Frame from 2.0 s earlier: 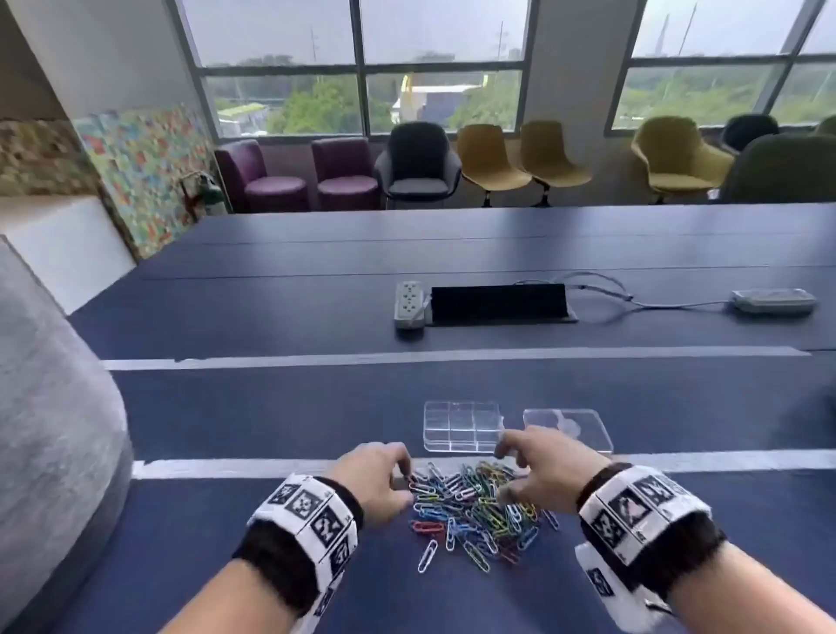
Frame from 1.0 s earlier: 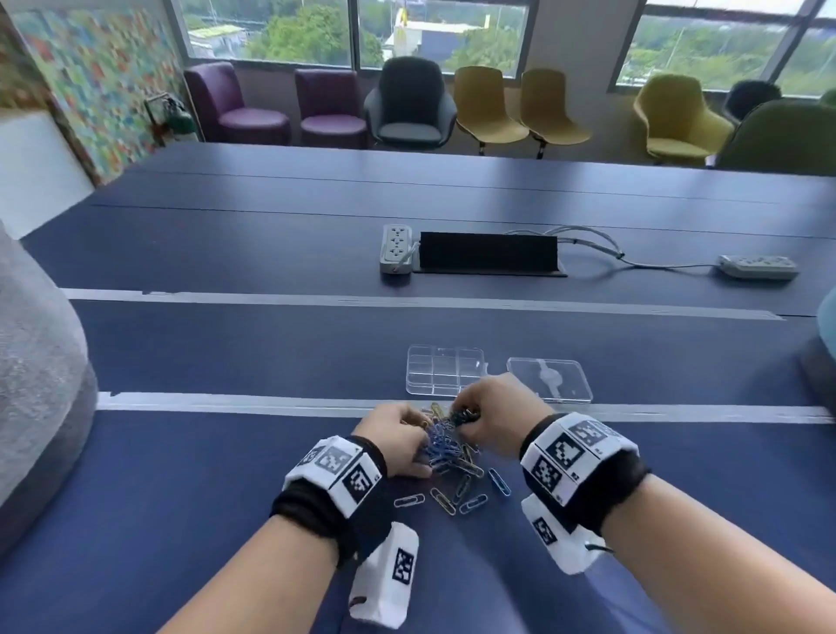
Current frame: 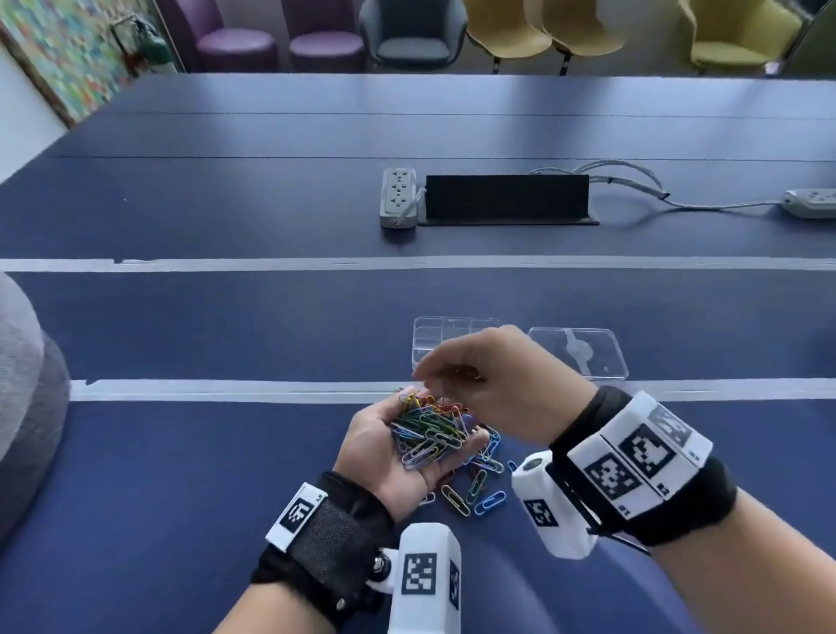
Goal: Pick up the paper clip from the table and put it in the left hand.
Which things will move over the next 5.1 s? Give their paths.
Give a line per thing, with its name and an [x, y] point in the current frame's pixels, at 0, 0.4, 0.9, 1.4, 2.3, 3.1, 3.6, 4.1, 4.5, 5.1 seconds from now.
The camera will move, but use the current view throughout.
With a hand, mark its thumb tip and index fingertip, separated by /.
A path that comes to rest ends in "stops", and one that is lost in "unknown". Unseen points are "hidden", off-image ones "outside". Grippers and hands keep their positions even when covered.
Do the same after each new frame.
bunch of colored paper clips: [428, 429] [423, 428] [427, 424] [425, 421] [412, 434] [415, 437] [418, 422] [425, 436] [424, 437] [420, 418]
left hand: [425, 387]/[452, 391] [408, 382]/[451, 374] [421, 383]/[450, 360] [414, 375]/[444, 366] [371, 362]/[443, 376] [375, 365]/[434, 377] [398, 373]/[424, 363] [403, 377]/[431, 371] [401, 381]/[422, 376] [385, 366]/[436, 362]
right hand: [440, 381]/[413, 380] [485, 396]/[455, 391] [451, 413]/[436, 400] [433, 384]/[412, 384] [400, 399]/[388, 409] [392, 412]/[378, 419] [408, 378]/[392, 378] [400, 397]/[385, 403] [387, 406]/[372, 413] [487, 337]/[480, 339]

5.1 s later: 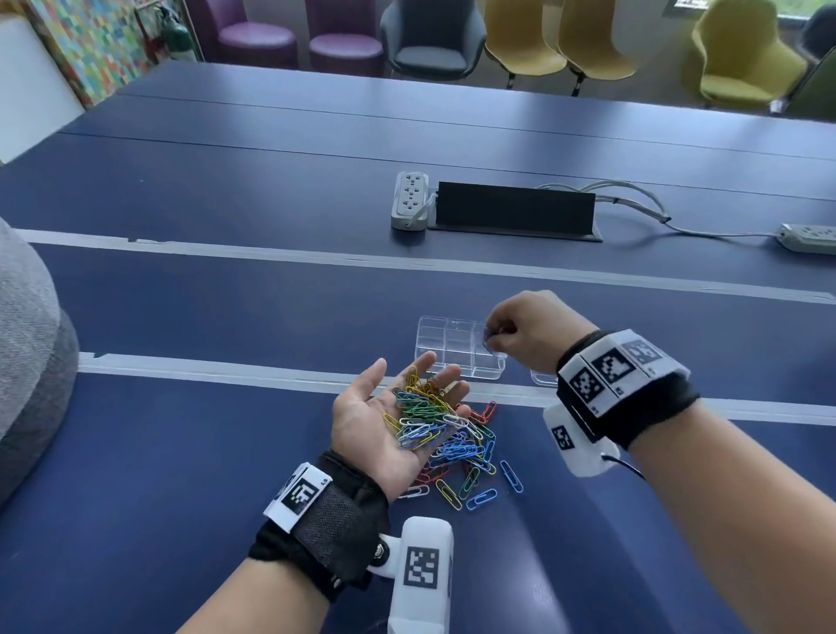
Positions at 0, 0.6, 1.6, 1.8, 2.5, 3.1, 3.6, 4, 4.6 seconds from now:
bunch of colored paper clips: [421, 412] [417, 406] [414, 402] [416, 403] [411, 417] [407, 424] [402, 412] [403, 410] [411, 403]
blue paper clip: [487, 335] hidden hidden hidden hidden hidden [485, 362] stops
left hand: [391, 360]/[439, 360] [394, 359]/[437, 354] [393, 364]/[430, 346] [394, 363]/[428, 345] [391, 362]/[434, 351] [388, 366]/[428, 358] [388, 372]/[420, 361] [387, 372]/[424, 358] [383, 364]/[430, 344]
right hand: [490, 340]/[482, 341] [490, 340]/[461, 338] [455, 362]/[438, 358] [454, 393]/[439, 392] [425, 413]/[402, 424] [409, 415]/[403, 425] [474, 325]/[465, 336] [461, 337]/[451, 339] [431, 368]/[420, 366]

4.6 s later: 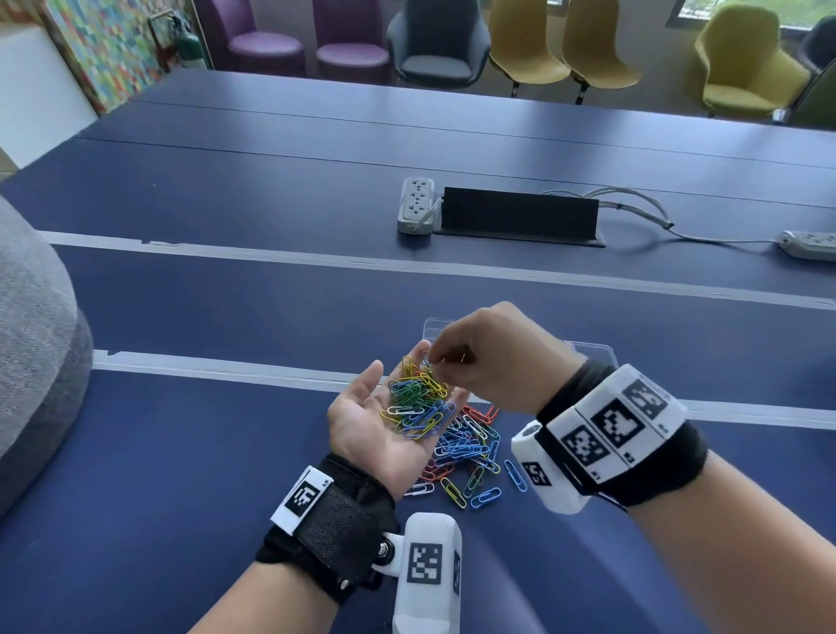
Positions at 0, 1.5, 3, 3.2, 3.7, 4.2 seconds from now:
yellow paper clip: hidden [424, 380] hidden [459, 335] stops
left hand: [390, 362]/[435, 344] [414, 389]/[445, 347] [397, 387]/[425, 349] [395, 386]/[423, 348] [402, 384]/[435, 350] [395, 371]/[438, 359]
right hand: [437, 367]/[426, 365] [434, 379]/[410, 375] [467, 325]/[463, 326] [467, 322]/[453, 320] [460, 361]/[434, 369] [422, 401]/[417, 402]

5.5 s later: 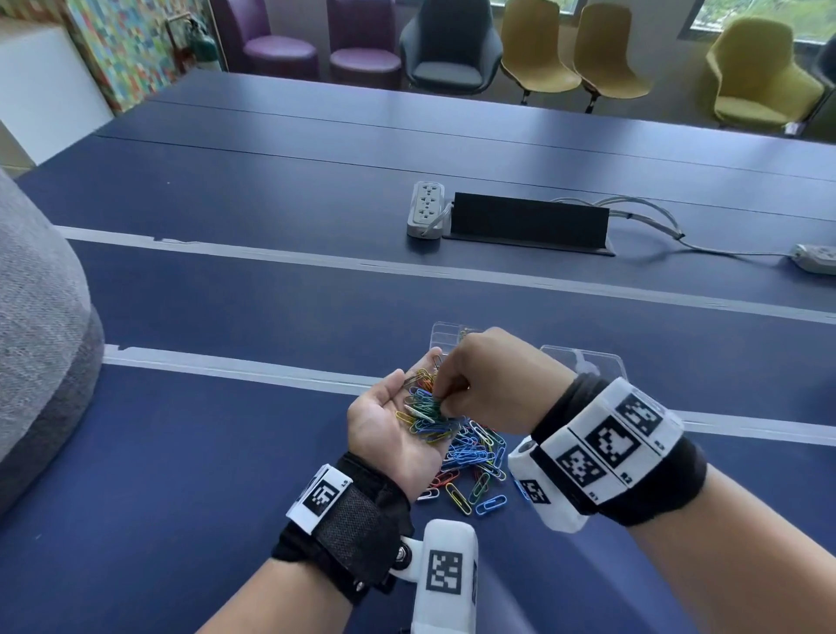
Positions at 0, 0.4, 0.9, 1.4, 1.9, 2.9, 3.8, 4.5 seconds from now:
green paper clip: hidden hidden [423, 373] [506, 329] [499, 349] stops
left hand: [403, 375]/[444, 356] [412, 375]/[450, 351] [417, 372]/[453, 364] [416, 377]/[450, 354] [410, 371]/[446, 351] [399, 374]/[440, 356] [404, 371]/[447, 364] [414, 380]/[434, 381]
right hand: [446, 404]/[428, 403] [450, 368]/[444, 375] [437, 371]/[430, 380] [523, 325]/[520, 337] [509, 327]/[498, 328] [436, 393]/[419, 390] [425, 384]/[395, 389] [409, 397]/[393, 403]

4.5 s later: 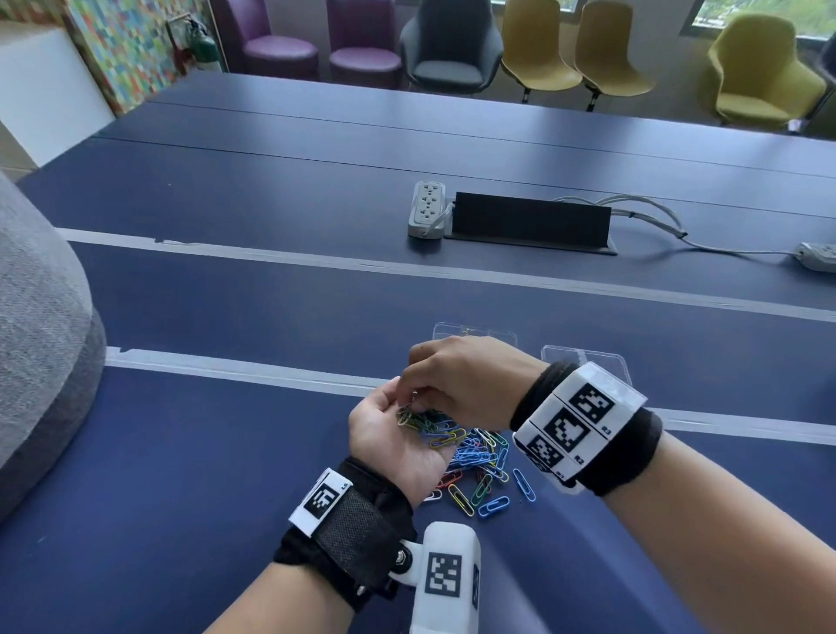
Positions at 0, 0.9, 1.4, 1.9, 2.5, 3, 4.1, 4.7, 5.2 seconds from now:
bunch of colored paper clips: [430, 422] [423, 407] [415, 406] [414, 402] [420, 408] [410, 402] [406, 401] [400, 393] [395, 393]
white paper clip: hidden [444, 312] [470, 366] stops
light blue paper clip: hidden hidden hidden hidden hidden hidden hidden [415, 414] [456, 312]
left hand: [416, 382]/[436, 382] [403, 378]/[438, 352] [392, 377]/[427, 351] [392, 372]/[430, 345] [399, 371]/[438, 348] [397, 369]/[433, 339] [394, 372]/[432, 341] [390, 363]/[426, 332] [382, 367]/[412, 336]
right hand: [411, 399]/[395, 405] [459, 298]/[446, 305] [480, 340]/[463, 348] [462, 359]/[445, 366] [435, 386]/[423, 388] [431, 435]/[419, 433] [424, 421]/[408, 418] [421, 419]/[411, 419] [464, 310]/[447, 314]

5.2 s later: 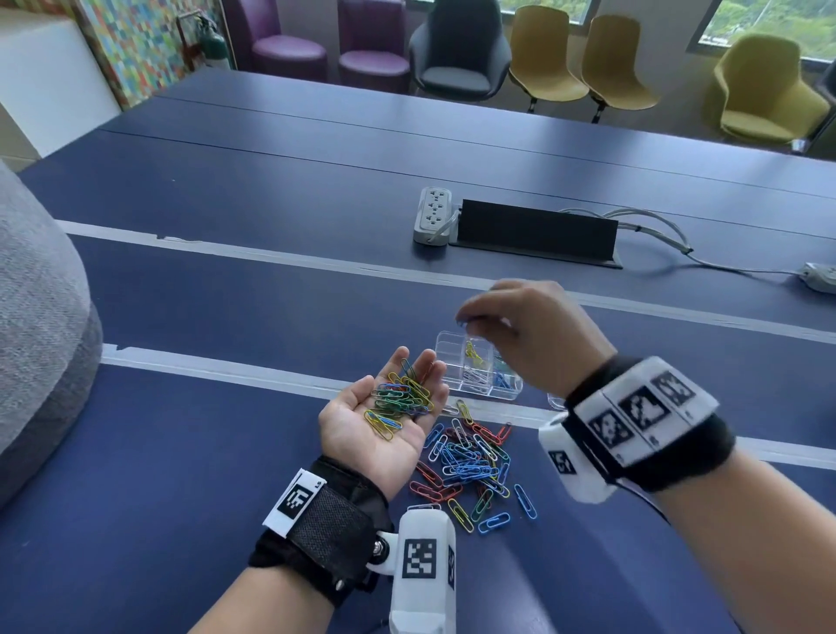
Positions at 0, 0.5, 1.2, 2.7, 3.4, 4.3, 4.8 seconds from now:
bunch of colored paper clips: [397, 403] [396, 400] [411, 407] [409, 419] [407, 423] [413, 419] [400, 413]
light blue paper clip: [462, 323] [455, 334] [446, 349] stops
red paper clip: hidden hidden hidden [411, 384] [414, 395] [412, 367] [451, 321]
left hand: [385, 375]/[416, 345] [381, 374]/[416, 347] [397, 375]/[436, 355] [407, 398]/[435, 356] [403, 396]/[429, 372] [408, 384]/[431, 379] [395, 384]/[426, 358]
right hand: [471, 320]/[453, 324] [459, 330]/[452, 336] [444, 378]/[439, 381] [430, 376]/[417, 374] [425, 394]/[404, 398] [419, 379]/[411, 377] [453, 329]/[451, 335]

